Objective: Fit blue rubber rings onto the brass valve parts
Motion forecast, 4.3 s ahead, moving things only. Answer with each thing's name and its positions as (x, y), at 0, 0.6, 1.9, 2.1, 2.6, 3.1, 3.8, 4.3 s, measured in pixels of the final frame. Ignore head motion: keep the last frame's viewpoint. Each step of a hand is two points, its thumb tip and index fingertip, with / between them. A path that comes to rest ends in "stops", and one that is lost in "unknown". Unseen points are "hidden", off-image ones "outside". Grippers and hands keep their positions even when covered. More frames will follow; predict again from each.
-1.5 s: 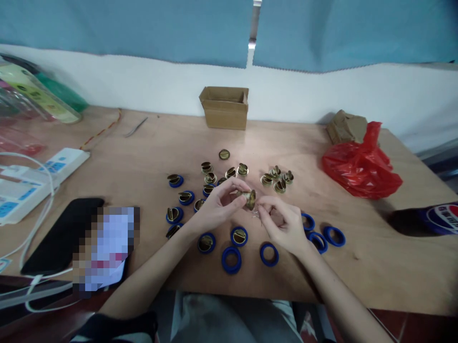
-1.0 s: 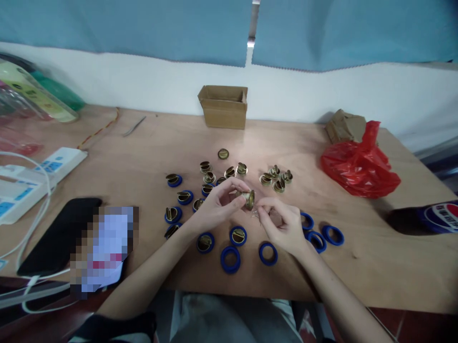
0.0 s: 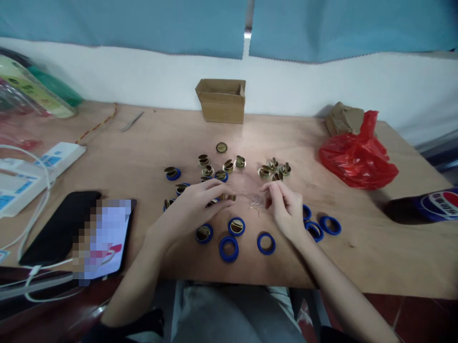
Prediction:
brass valve part: (229, 197) (184, 240) stops
brass valve part: (228, 166) (228, 166) (233, 163) (230, 163) (227, 176) (246, 197) (248, 191) (249, 194)
blue rubber ring: (228, 248) (228, 248) (229, 250) (228, 248) (234, 226) (248, 198) (247, 191) (249, 195)
left hand: (231, 200)/(233, 198) (185, 247)/(186, 246) (236, 164)/(231, 155) (234, 165)/(228, 160) (236, 180)/(235, 174) (243, 205)/(251, 190) (242, 193)/(245, 177) (243, 194)/(246, 179)
right hand: (270, 184)/(260, 195) (249, 197)/(249, 205) (223, 266)/(231, 248) (225, 261)/(231, 247) (229, 239)/(232, 221) (242, 209)/(250, 190) (256, 194)/(255, 180) (257, 193)/(249, 188)

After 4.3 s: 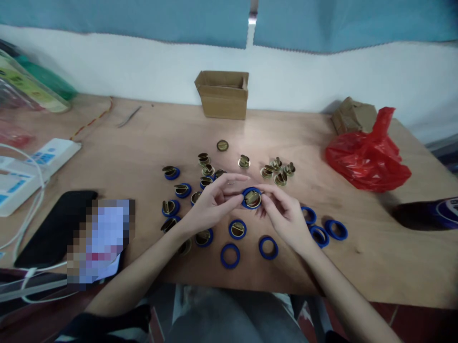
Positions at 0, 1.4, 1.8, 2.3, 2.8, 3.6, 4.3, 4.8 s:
brass valve part: (252, 198) (246, 197) (234, 185) (234, 186) (235, 187) (233, 185) (235, 188) (235, 189)
blue rubber ring: (251, 198) (248, 193) (234, 187) (234, 189) (235, 189) (233, 188) (235, 191) (236, 192)
right hand: (260, 196)/(252, 191) (256, 206)/(247, 190) (266, 192)/(263, 190) (253, 203)/(258, 199) (253, 203)/(256, 197) (256, 197)/(257, 203) (251, 203)/(258, 201) (252, 203)/(257, 204)

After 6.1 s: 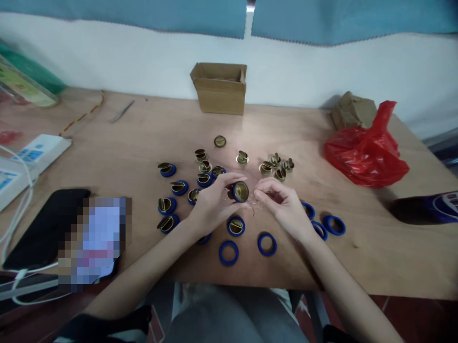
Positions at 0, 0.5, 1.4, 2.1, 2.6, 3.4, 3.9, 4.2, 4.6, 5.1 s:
brass valve part: (240, 191) (235, 197) (235, 204) (239, 202) (237, 206) (240, 204) (242, 209) (241, 208) (239, 207) (237, 205)
blue rubber ring: (238, 191) (233, 197) (234, 203) (237, 202) (235, 205) (239, 204) hidden hidden hidden (236, 204)
thin wire clip: (253, 195) (249, 197) (239, 210) hidden hidden hidden hidden hidden hidden hidden
left hand: (250, 204)/(242, 178) (241, 195)/(243, 186) (241, 202)/(250, 191) (244, 205)/(248, 200) (243, 207)/(251, 198) (244, 210)/(255, 196) (243, 209)/(255, 202) (246, 214)/(256, 204) (244, 215)/(256, 202) (242, 208)/(249, 195)
right hand: (254, 191)/(257, 196) (254, 195)/(256, 209) (234, 214)/(246, 216) (233, 210)/(242, 213) (236, 216)/(237, 222) (237, 212)/(247, 217) (245, 214)/(241, 223) (246, 212)/(243, 223) (243, 214)/(241, 227) (244, 212)/(249, 213)

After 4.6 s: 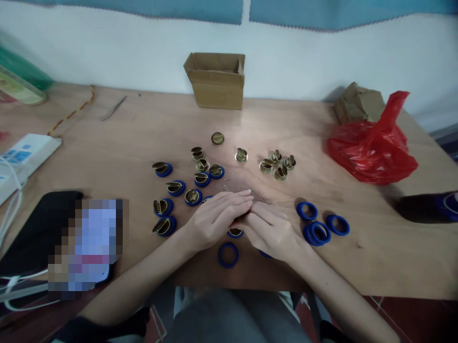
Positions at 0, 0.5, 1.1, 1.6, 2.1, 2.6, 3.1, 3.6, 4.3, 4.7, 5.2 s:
brass valve part: (238, 209) (236, 207) (235, 208) (234, 203) (237, 201) (238, 201) (242, 201) (316, 175) hidden hidden (312, 182)
blue rubber ring: hidden (234, 206) (234, 207) (232, 202) (234, 201) (240, 199) (244, 197) (314, 178) hidden hidden (310, 184)
brass valve part: (280, 171) (280, 171) (280, 171) (280, 171) (280, 171) (280, 171) (280, 171) (280, 171) (280, 171) (280, 176) (246, 205)
brass valve with blue ring: (235, 231) (235, 231) (235, 231) (235, 231) (235, 231) (235, 231) (235, 231) (235, 231) (232, 223) stops
left hand: (243, 218)/(256, 204) (241, 210)/(248, 196) (235, 205)/(247, 198) (238, 201)/(241, 193) (241, 203)/(244, 188) (251, 206)/(241, 189) (241, 204)/(251, 185) (236, 194)/(233, 196) unknown
right hand: (242, 217)/(241, 229) (243, 214)/(248, 216) (246, 212)/(248, 221) (250, 216)/(243, 218) (250, 211)/(241, 206) (255, 194)/(253, 196) (242, 207)/(239, 207) (318, 172)/(320, 178) (289, 173)/(290, 170) (280, 178)/(278, 179) (256, 202)/(248, 203)

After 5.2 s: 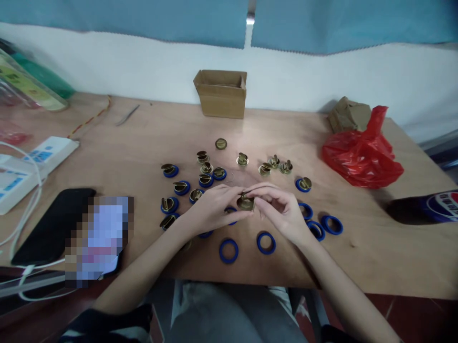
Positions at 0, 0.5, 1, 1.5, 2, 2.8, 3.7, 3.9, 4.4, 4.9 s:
blue rubber ring: (228, 251) (228, 251) (225, 249) (258, 196) (238, 200) (243, 195) (245, 197) (245, 197) (246, 195) (245, 191)
brass valve part: (245, 201) (223, 173) (222, 173) (240, 195) (241, 200) (244, 195) (244, 198) (245, 198) (246, 194) (246, 192)
left hand: (249, 213)/(248, 195) (226, 180)/(225, 165) (224, 180)/(223, 162) (242, 207)/(243, 189) (232, 207)/(244, 185) (237, 196)/(244, 182) (241, 195)/(243, 193) (242, 195)/(246, 193) (243, 199)/(247, 189) (241, 197)/(243, 186)
right hand: (254, 199)/(247, 200) (236, 238)/(243, 233) (222, 259)/(226, 244) (252, 205)/(260, 188) (238, 209)/(240, 193) (256, 194)/(250, 188) (254, 195)/(249, 198) (254, 195)/(252, 202) (254, 194)/(252, 187) (253, 196)/(250, 186)

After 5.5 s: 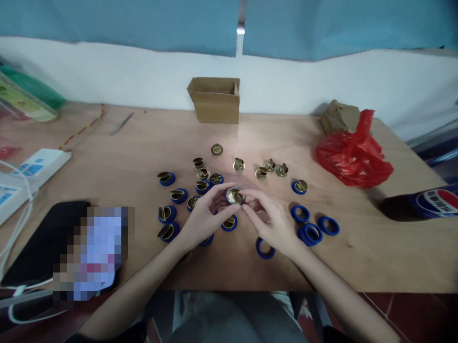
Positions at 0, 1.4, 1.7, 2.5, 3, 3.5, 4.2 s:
blue rubber ring: (234, 196) (230, 193) (233, 197) (234, 209) (235, 212) (234, 212) hidden
brass valve part: (235, 195) (230, 190) (234, 196) (237, 208) (237, 211) (236, 211) (238, 216)
thin wire clip: hidden (247, 201) (255, 198) (245, 208) (241, 209) hidden hidden
left hand: (239, 206)/(237, 186) (234, 200)/(230, 182) (240, 210)/(232, 188) (236, 211)/(241, 201) (233, 212)/(240, 204) (232, 214)/(239, 207) (237, 222)/(249, 199)
right hand: (247, 205)/(241, 196) (251, 197)/(252, 204) (255, 191)/(258, 203) (245, 204)/(251, 215) (239, 207)/(249, 216) (230, 220)/(245, 222) (235, 223)/(238, 233)

